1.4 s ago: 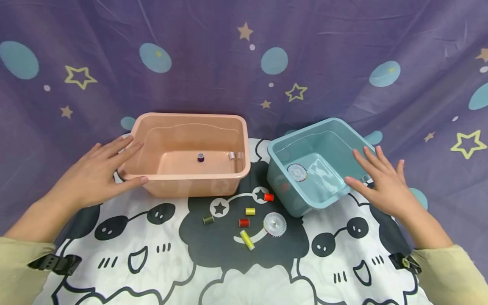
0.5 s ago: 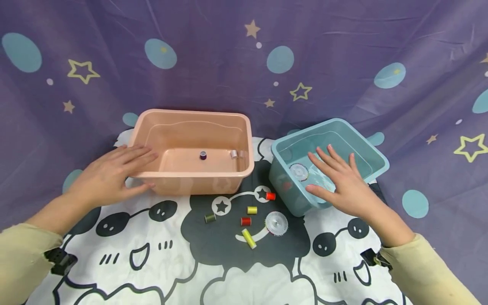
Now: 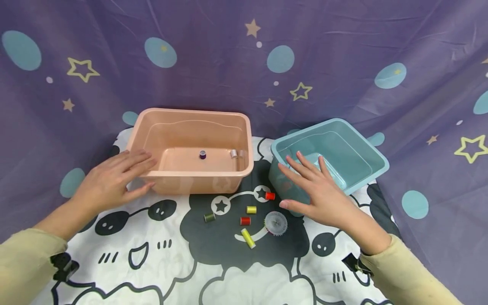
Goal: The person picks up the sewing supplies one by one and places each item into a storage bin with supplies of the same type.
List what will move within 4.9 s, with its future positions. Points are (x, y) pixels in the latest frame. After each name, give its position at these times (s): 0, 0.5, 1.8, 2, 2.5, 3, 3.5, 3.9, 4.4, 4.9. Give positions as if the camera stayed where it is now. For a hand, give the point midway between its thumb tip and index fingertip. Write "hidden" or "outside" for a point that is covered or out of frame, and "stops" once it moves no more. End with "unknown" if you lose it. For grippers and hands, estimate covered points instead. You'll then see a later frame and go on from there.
right hand: (274, 185) (252, 200) (219, 222) (215, 222) (206, 220) (201, 218) stops

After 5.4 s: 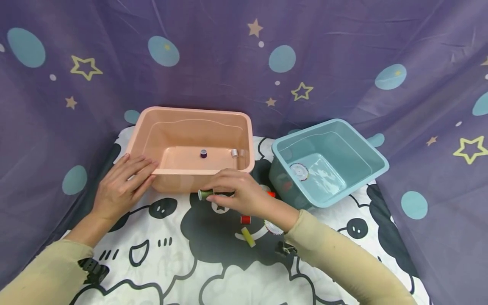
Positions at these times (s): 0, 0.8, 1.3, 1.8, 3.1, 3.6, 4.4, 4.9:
dark green thread spool: (205, 195) (204, 147) (201, 139) (203, 135) (215, 167) hidden hidden hidden
right hand: (200, 195) (197, 148) (194, 139) (197, 136) (205, 135) (211, 144) (239, 166) (244, 189)

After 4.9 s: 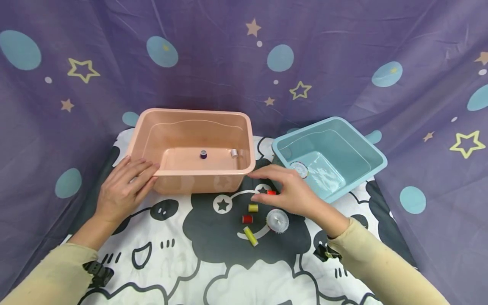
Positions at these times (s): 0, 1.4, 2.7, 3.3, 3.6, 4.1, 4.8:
short yellow thread spool: (253, 208) (253, 208) (253, 207) (250, 203) (247, 203) (244, 200) (238, 182)
right hand: (245, 188) (246, 203) (244, 208) (242, 205) (238, 205) (235, 203) (231, 185)

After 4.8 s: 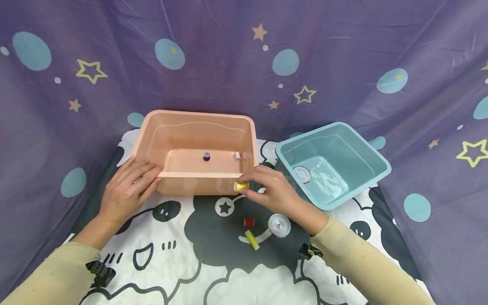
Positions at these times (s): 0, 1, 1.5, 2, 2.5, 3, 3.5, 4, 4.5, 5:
short yellow thread spool: (242, 186) (236, 140) (225, 132) (210, 135) (199, 138) (197, 134) (199, 147) (204, 165) stops
right hand: (234, 187) (228, 141) (217, 133) (201, 136) (193, 138) (190, 136) (190, 138) (196, 138) (208, 142) (221, 150)

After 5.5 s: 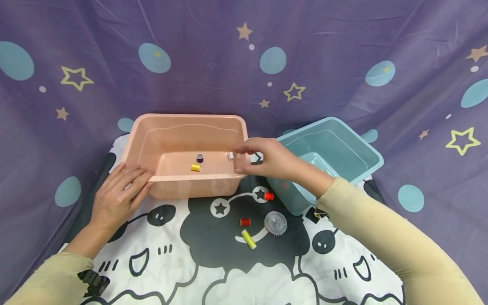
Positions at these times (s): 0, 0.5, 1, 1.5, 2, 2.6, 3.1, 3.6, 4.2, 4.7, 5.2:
bright orange-red thread spool: (269, 196) (269, 196) (269, 196) (269, 196) (269, 196) (269, 196) (266, 197) (258, 204) stops
right hand: (230, 162) (244, 182) (250, 202) (251, 205) (252, 203) (253, 203) (254, 203) (249, 205) stops

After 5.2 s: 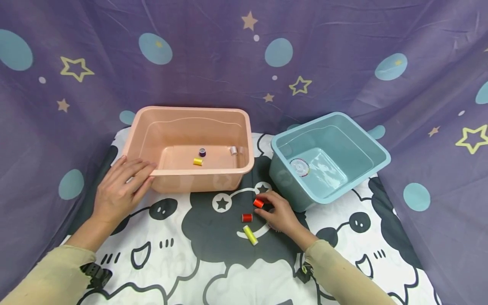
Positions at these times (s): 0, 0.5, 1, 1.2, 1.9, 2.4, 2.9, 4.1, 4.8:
bright orange-red thread spool: (258, 203) (257, 206) (253, 202) (250, 200) (239, 185) (226, 161) (205, 141) (196, 128) (195, 136)
right hand: (250, 204) (248, 205) (245, 202) (241, 201) (232, 186) (218, 162) (198, 141) (187, 130) (189, 137)

